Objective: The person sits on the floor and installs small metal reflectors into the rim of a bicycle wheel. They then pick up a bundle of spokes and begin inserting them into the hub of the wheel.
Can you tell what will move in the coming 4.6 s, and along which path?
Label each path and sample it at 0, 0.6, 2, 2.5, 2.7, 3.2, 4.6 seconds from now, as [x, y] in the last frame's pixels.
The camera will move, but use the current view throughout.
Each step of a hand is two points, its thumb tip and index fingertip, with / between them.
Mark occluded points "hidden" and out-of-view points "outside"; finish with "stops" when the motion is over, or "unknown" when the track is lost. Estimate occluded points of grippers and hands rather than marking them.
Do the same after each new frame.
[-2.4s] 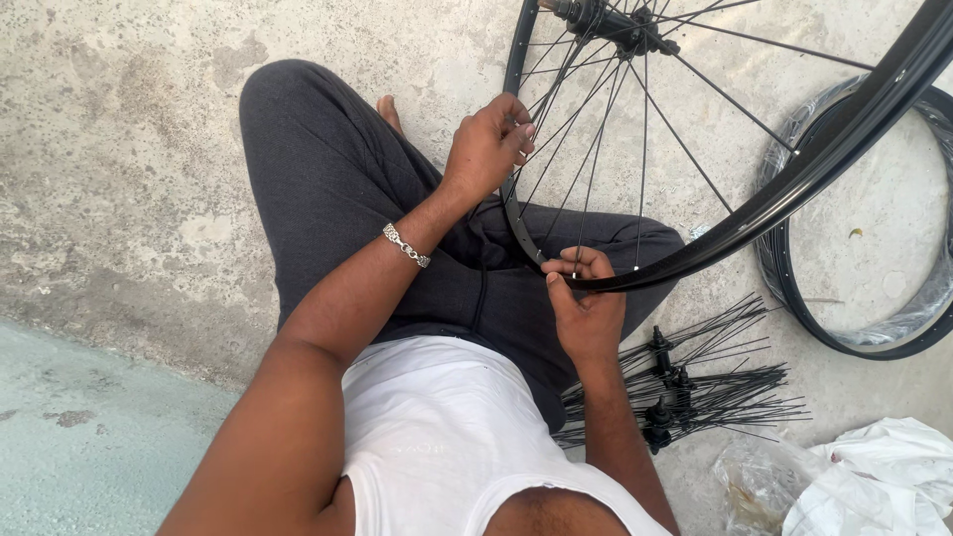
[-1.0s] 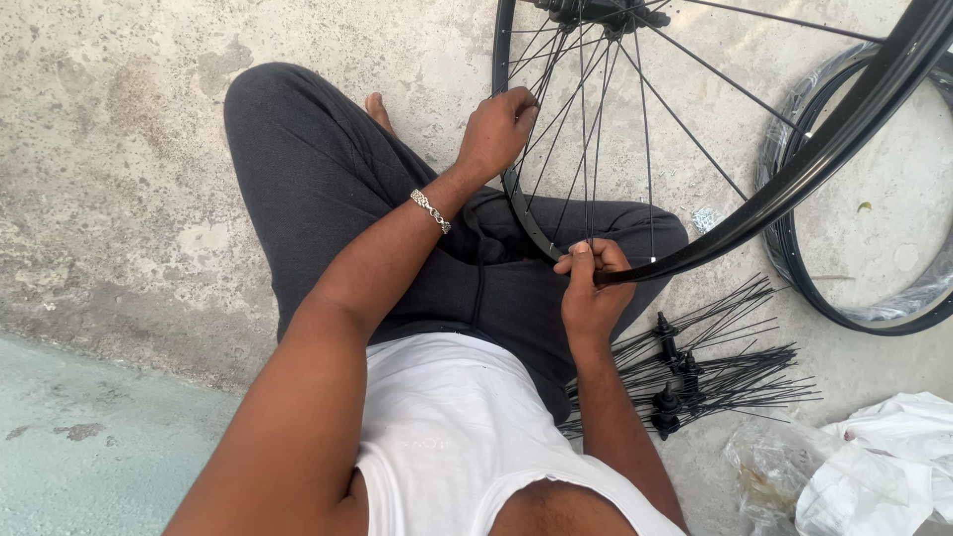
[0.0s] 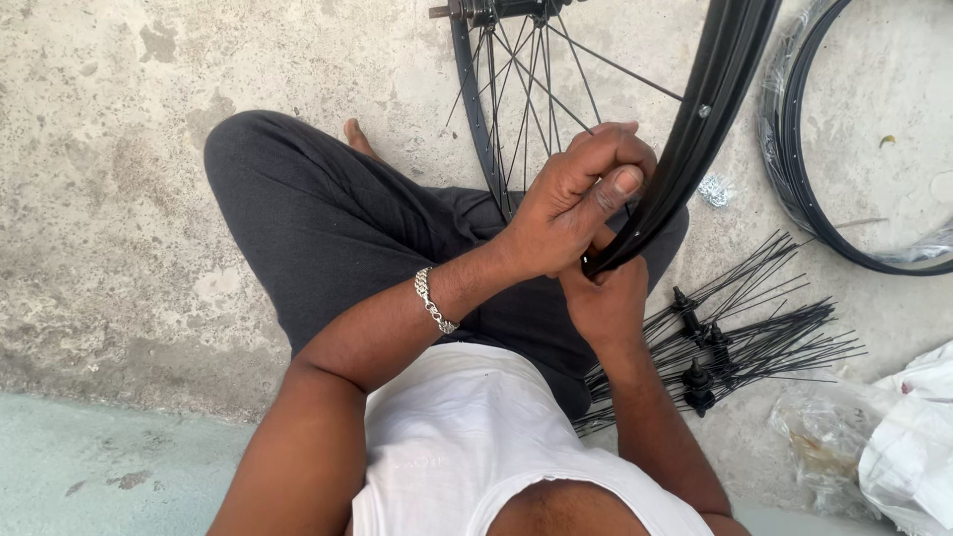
black spoked bicycle wheel: [514, 6] outside outside outside outside outside outside
small silver spoke nipple: hidden hidden hidden hidden hidden [689, 264] [661, 215]
left hand: [636, 181]/[646, 187] [611, 171]/[620, 164] [602, 184]/[618, 181] [629, 158]/[638, 175] [615, 159]/[632, 172] [616, 159]/[621, 180] [641, 183]/[644, 200]
right hand: [561, 247]/[564, 251] [553, 281]/[575, 239] [651, 277]/[654, 271] [644, 275]/[650, 270] [642, 277]/[647, 273] [690, 268]/[692, 262] [650, 221]/[682, 209]

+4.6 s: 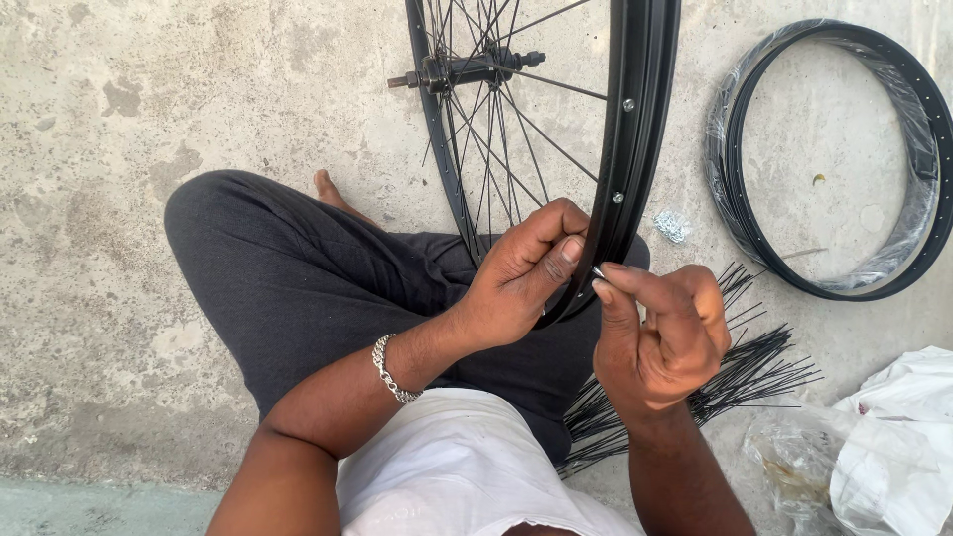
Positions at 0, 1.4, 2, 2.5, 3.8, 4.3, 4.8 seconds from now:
small silver spoke nipple: [599, 272] [593, 263] [600, 256] [603, 254] hidden hidden hidden
left hand: [578, 245]/[585, 258] [581, 239]/[592, 256] [584, 234]/[594, 245] [587, 231]/[600, 245] [596, 220]/[616, 229] [600, 218]/[617, 240] [601, 214]/[620, 241]
right hand: [590, 278]/[616, 267] [596, 275]/[616, 264] [603, 265]/[622, 255] [600, 261]/[621, 249] [608, 256]/[621, 245] [608, 256]/[621, 249] [599, 261]/[617, 248]

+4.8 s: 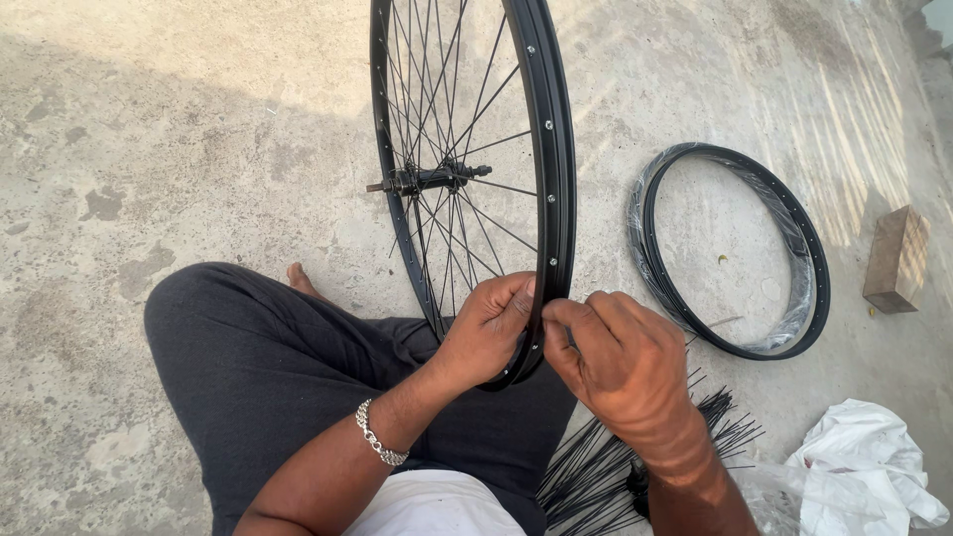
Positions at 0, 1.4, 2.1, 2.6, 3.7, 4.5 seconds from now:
small silver spoke nipple: hidden hidden [573, 319] [587, 301] [564, 314] [587, 304]
left hand: [539, 286]/[557, 309] [546, 292]/[561, 301] [515, 337]/[512, 312] [508, 330]/[507, 298] [497, 317]/[491, 302] [533, 334]/[519, 328]
right hand: [542, 319]/[554, 306] [541, 388]/[534, 383] [571, 322]/[563, 314] [584, 307]/[576, 303] [566, 318]/[558, 310] [585, 309]/[581, 300]

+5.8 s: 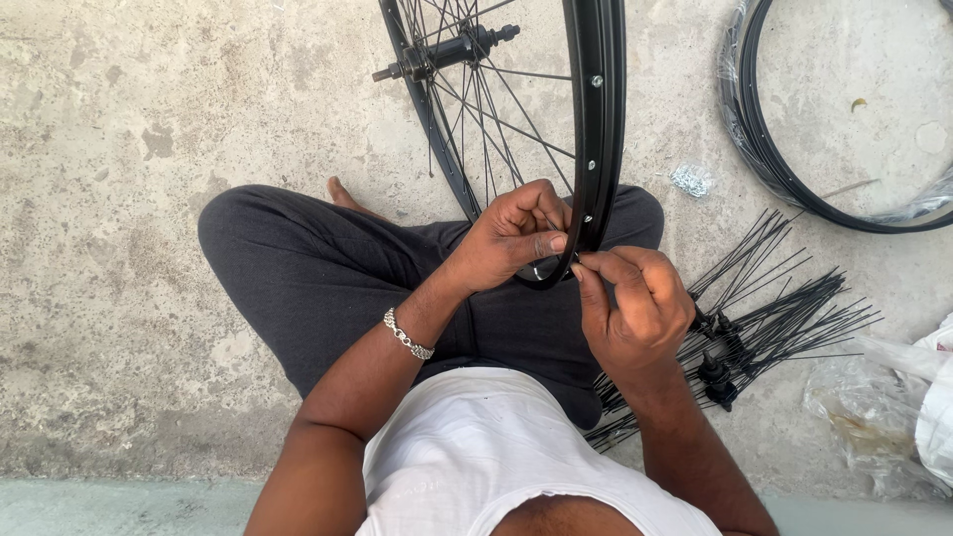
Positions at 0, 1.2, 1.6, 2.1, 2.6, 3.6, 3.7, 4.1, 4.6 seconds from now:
black spoked bicycle wheel: [450, 52] [448, 55] [452, 51] [455, 56] [458, 40] [457, 45] [465, 39] [468, 58] [390, 105]
left hand: [564, 237]/[550, 235] [609, 218]/[633, 219] [617, 201]/[639, 191] [617, 208]/[631, 211] [619, 202]/[630, 209] [582, 250]/[587, 254] [583, 250]/[584, 255] [565, 209]/[581, 228] [597, 227]/[623, 224]
right hand: [574, 263]/[590, 259] [645, 202]/[652, 195] [628, 196]/[636, 189] [625, 185]/[634, 177] [620, 182]/[631, 172] [589, 272]/[607, 267] [586, 270]/[599, 269] [574, 258]/[586, 241] [605, 256]/[614, 243]

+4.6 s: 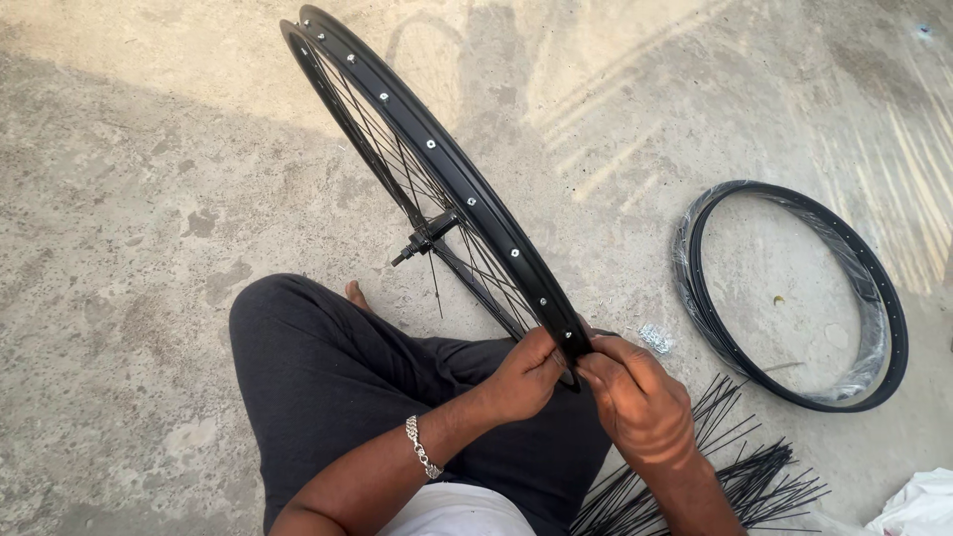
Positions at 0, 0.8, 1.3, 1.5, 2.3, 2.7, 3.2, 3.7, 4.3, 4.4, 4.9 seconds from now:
black spoked bicycle wheel: [433, 232] [465, 217] [472, 218] [467, 219] [478, 216] [475, 218] [466, 214] [485, 216] [485, 213] [485, 214] [474, 214]
left hand: [574, 345]/[593, 345] [593, 334]/[623, 309] [611, 323]/[632, 320] [608, 315]/[629, 308] [615, 323]/[634, 316] [605, 311]/[628, 312] [621, 300]/[638, 308] [481, 287]/[449, 260] [520, 329]/[506, 351] [511, 334]/[500, 349] [499, 345]/[506, 333]
right hand: [581, 363]/[588, 351] [607, 342]/[618, 332] [618, 336]/[629, 326] [618, 333]/[630, 325] [567, 378]/[603, 345] [561, 380]/[595, 349] [559, 376]/[578, 361] [581, 349]/[600, 340] [575, 350]/[594, 340] [575, 349]/[594, 341] [556, 355]/[572, 345]

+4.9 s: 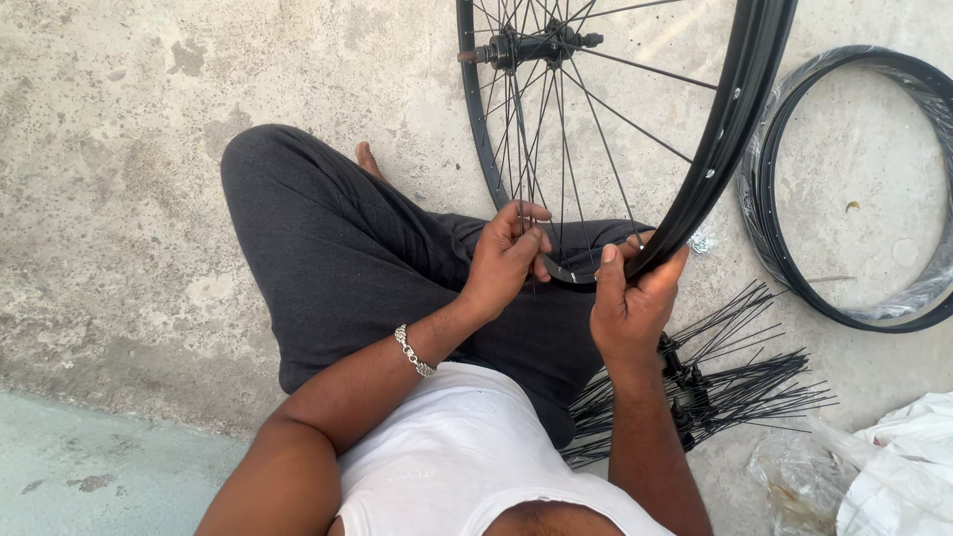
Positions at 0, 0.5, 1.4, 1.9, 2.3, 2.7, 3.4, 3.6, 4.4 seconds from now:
black spoked bicycle wheel: [532, 48] [538, 53] [654, 54] [652, 45] [660, 51] [660, 51] [642, 51] [641, 47] [628, 37]
left hand: [541, 226]/[550, 212] [580, 221]/[595, 221] [631, 228]/[638, 231] [629, 237]/[629, 236] [634, 243]/[634, 235] [636, 239]/[628, 235] [625, 242]/[618, 246] [624, 241]/[618, 245] [628, 251]/[627, 261]
right hand: [610, 249]/[632, 239] [610, 255]/[634, 246] [665, 251]/[666, 249] [621, 252]/[619, 245] [613, 256]/[619, 254] [633, 253]/[639, 241] [617, 256]/[620, 257] [628, 253]/[628, 254] [627, 252]/[632, 254]

